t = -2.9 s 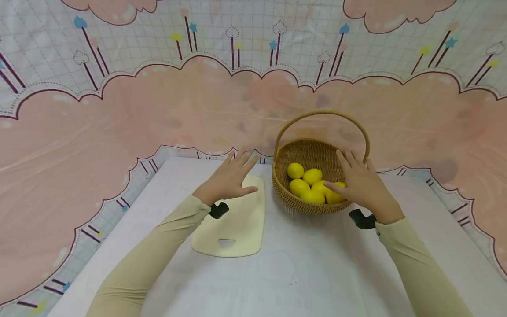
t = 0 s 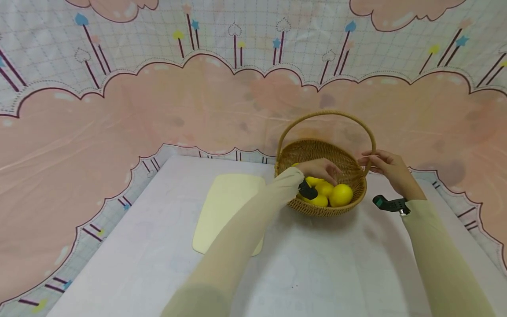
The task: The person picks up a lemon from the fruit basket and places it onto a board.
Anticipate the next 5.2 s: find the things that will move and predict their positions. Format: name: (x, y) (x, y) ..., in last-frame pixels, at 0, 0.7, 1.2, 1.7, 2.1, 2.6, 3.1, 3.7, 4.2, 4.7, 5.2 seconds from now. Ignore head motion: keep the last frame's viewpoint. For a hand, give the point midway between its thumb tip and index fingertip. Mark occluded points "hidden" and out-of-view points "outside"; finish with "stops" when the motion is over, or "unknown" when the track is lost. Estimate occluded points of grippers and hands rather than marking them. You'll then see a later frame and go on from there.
left hand: (334, 179) (340, 189) (341, 191) (336, 192) (334, 192) (335, 193) (331, 196) (333, 197) (332, 194) (330, 198) (331, 199)

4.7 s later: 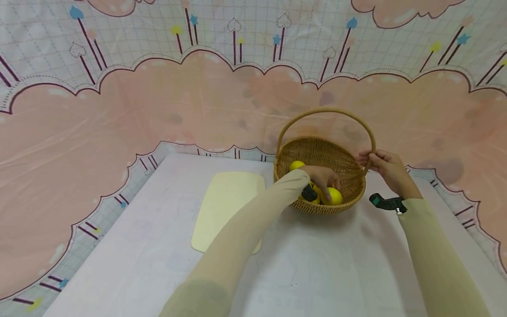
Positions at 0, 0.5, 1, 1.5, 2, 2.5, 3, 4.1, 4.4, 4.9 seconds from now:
yellow lemon: (333, 196) (333, 196) (333, 195) (333, 195) (332, 195) (333, 192) (333, 185) (322, 173) (317, 172) (304, 171)
left hand: (330, 197) (330, 197) (331, 196) (328, 195) (329, 196) (329, 192) (328, 186) (317, 173) (313, 172) (300, 172)

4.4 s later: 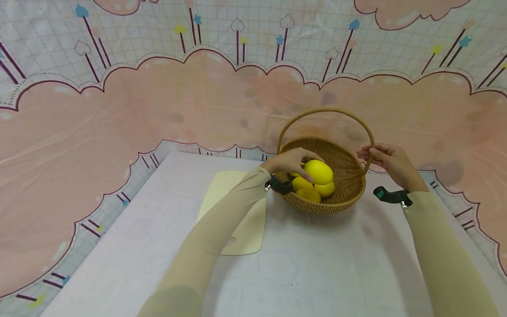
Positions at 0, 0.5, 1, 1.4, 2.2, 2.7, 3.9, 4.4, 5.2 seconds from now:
yellow lemon: (318, 172) (306, 171) (294, 170) (280, 170) (244, 164) (237, 166) (252, 176) (253, 179) (252, 184)
left hand: (314, 172) (301, 171) (290, 170) (276, 170) (238, 163) (231, 166) (245, 175) (247, 179) (246, 181)

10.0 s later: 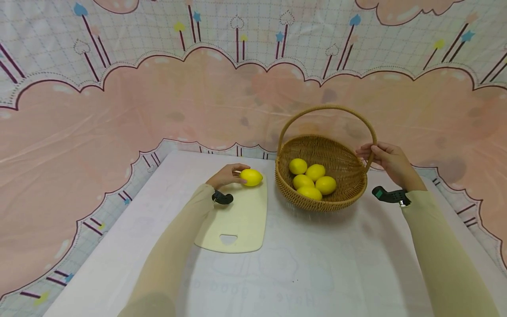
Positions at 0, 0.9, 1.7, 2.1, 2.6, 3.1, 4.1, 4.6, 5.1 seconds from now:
left hand: (243, 175) (244, 158) (280, 158) (297, 160) (314, 165) (321, 171) (314, 191) (312, 190) (304, 189)

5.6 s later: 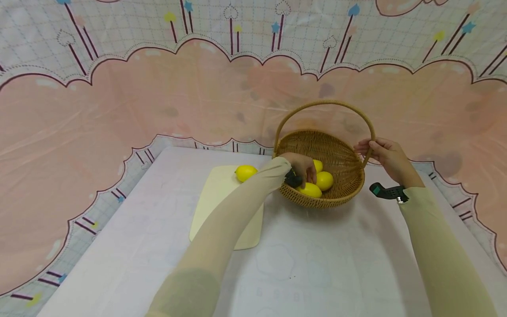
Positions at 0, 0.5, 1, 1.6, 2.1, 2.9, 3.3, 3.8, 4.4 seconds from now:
yellow lemon: (311, 190) (313, 191) (315, 192) (317, 192) (318, 192) (321, 192) stops
left hand: (305, 186) (307, 190) (311, 191) (311, 189) (310, 190) (313, 191) (314, 193) stops

